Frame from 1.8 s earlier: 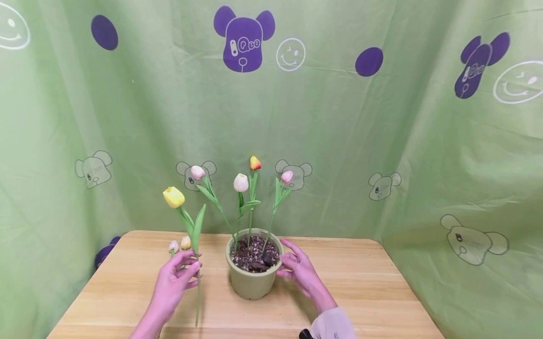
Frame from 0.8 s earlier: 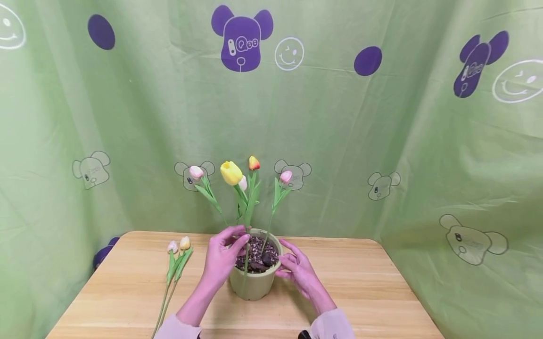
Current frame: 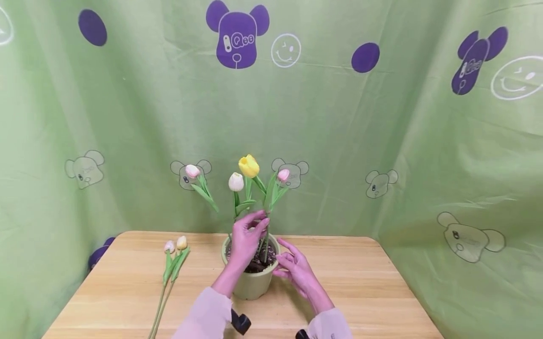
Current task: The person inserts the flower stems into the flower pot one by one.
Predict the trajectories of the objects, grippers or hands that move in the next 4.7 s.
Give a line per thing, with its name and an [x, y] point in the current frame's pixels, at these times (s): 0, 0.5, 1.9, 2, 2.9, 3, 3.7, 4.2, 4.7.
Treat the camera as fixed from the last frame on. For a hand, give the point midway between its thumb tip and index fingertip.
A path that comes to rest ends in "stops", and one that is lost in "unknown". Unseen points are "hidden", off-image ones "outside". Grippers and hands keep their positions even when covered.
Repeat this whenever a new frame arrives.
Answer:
yellow artificial tulip: [266, 199] [277, 198] [284, 216] [284, 217] [288, 224] [288, 223] [289, 226] [289, 224] [290, 221]
left hand: [282, 216] [292, 214] [292, 231] [292, 230] [293, 240] stops

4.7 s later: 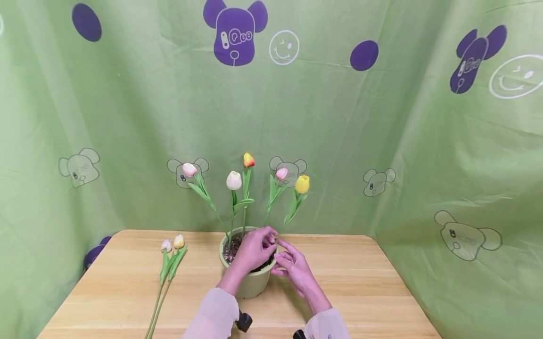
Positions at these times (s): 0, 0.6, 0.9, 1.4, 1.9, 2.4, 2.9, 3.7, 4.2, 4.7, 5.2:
white artificial tulip: [162, 278] [162, 278] [162, 278] [162, 278] [162, 278] [162, 278] [162, 278] [157, 276] [150, 270] [151, 262] [164, 254]
left hand: [290, 240] [290, 239] [283, 244] [229, 258] [169, 281] [170, 293] [177, 292] [171, 293] [164, 287] [168, 280] [182, 271]

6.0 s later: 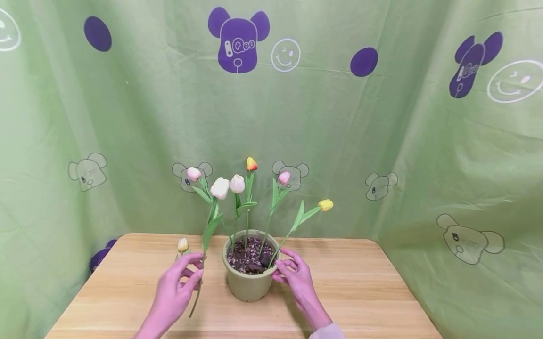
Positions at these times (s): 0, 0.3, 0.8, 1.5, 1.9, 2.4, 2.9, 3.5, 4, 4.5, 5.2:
white artificial tulip: [205, 245] [226, 240] [262, 233] [278, 216] [275, 210] [274, 210] [271, 208] [272, 209] [273, 212] stops
left hand: [218, 263] [236, 259] [268, 251] [286, 231] [285, 227] [284, 227] [282, 224] [282, 225] [283, 228] [282, 233] [280, 235]

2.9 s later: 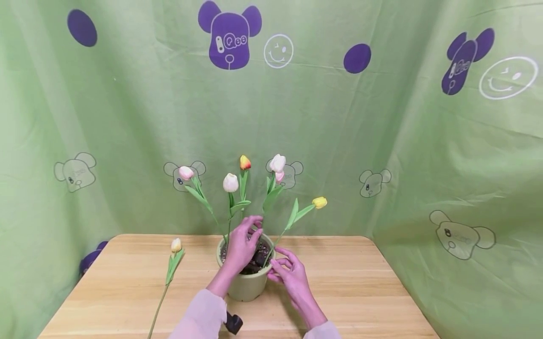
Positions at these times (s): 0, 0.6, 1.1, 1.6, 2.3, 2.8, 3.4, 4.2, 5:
white artificial tulip: [266, 207] [267, 208] [267, 211] [268, 214] [266, 215] [268, 218] stops
left hand: [277, 223] [276, 224] [277, 227] [277, 231] [275, 233] stops

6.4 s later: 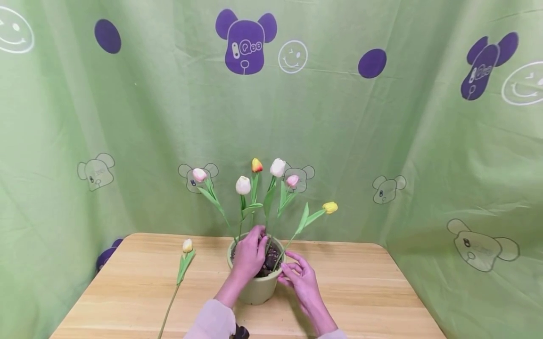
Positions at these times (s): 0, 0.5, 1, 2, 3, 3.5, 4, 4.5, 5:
white artificial tulip: [267, 212] [276, 217] [281, 222] [283, 226] stops
left hand: [280, 231] [284, 236] [285, 242] [285, 246] [287, 245] [286, 244] [272, 250] [216, 266] [185, 287]

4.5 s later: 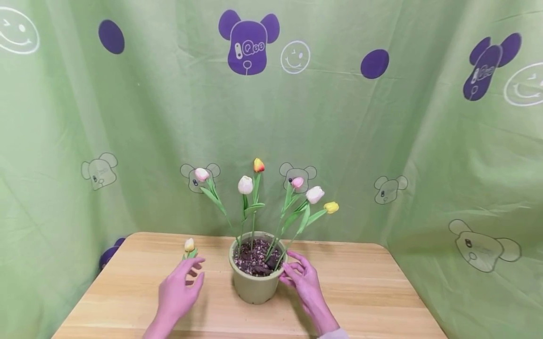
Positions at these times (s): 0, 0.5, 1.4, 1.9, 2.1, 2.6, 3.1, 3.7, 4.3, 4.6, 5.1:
cream-orange artificial tulip: [189, 254] [189, 254] [189, 254] [178, 286] [175, 288] [183, 289] [188, 289] [194, 276] [199, 267] [205, 264] [213, 255]
left hand: [218, 265] [188, 286] [191, 295] [191, 298] [191, 301] [190, 306] [190, 304] [198, 293] [203, 286] [208, 282] [223, 269]

